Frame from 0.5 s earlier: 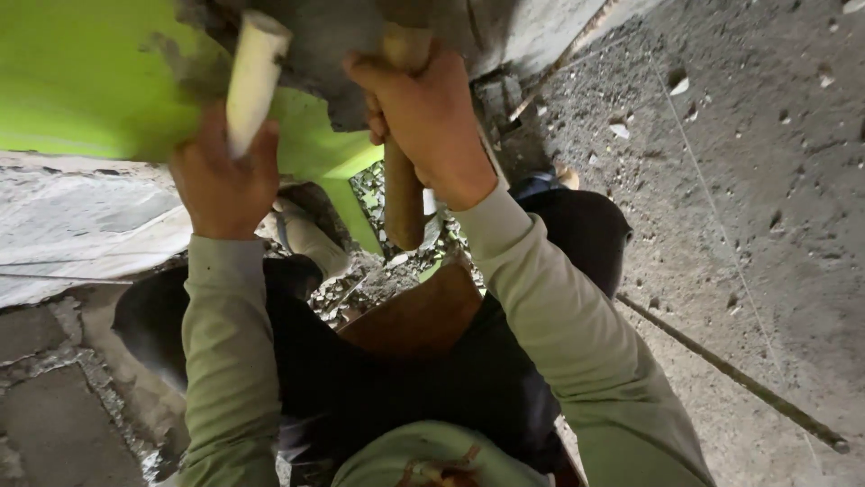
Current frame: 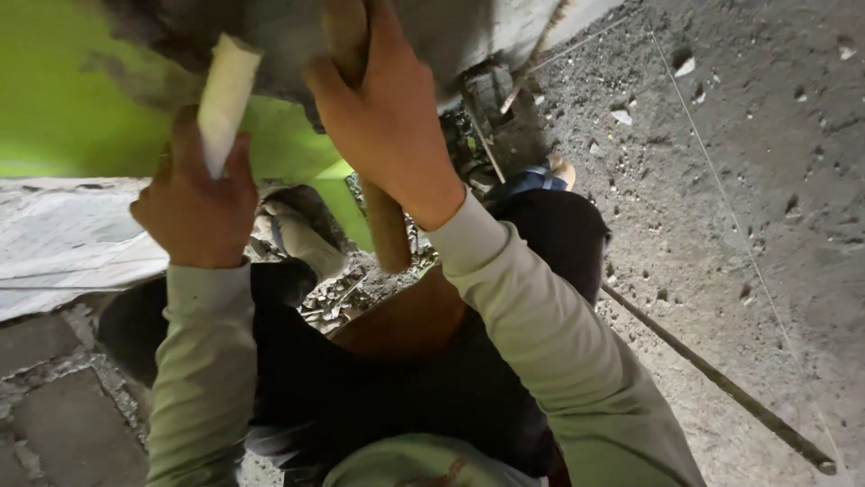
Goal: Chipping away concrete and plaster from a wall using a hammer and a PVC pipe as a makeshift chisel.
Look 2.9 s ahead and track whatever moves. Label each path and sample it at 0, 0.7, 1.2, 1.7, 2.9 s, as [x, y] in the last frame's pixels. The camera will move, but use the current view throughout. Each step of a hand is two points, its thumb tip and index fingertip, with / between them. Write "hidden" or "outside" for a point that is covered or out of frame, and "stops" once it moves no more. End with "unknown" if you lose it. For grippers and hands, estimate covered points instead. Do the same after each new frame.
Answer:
white PVC pipe piece: [224, 108] [236, 125] [252, 97] [246, 90] [263, 92]
claw hammer with wooden handle: [362, 115] [355, 77] [378, 138] [363, 167] [398, 126]
left hand: [236, 142]/[191, 103] [246, 162]/[217, 114] [277, 141]/[223, 99] [286, 132]/[238, 88] [301, 150]/[236, 102]
right hand: [327, 73]/outside [319, 13]/outside [322, 120]/[362, 83] [323, 158]/[344, 147] [368, 115]/[384, 107]

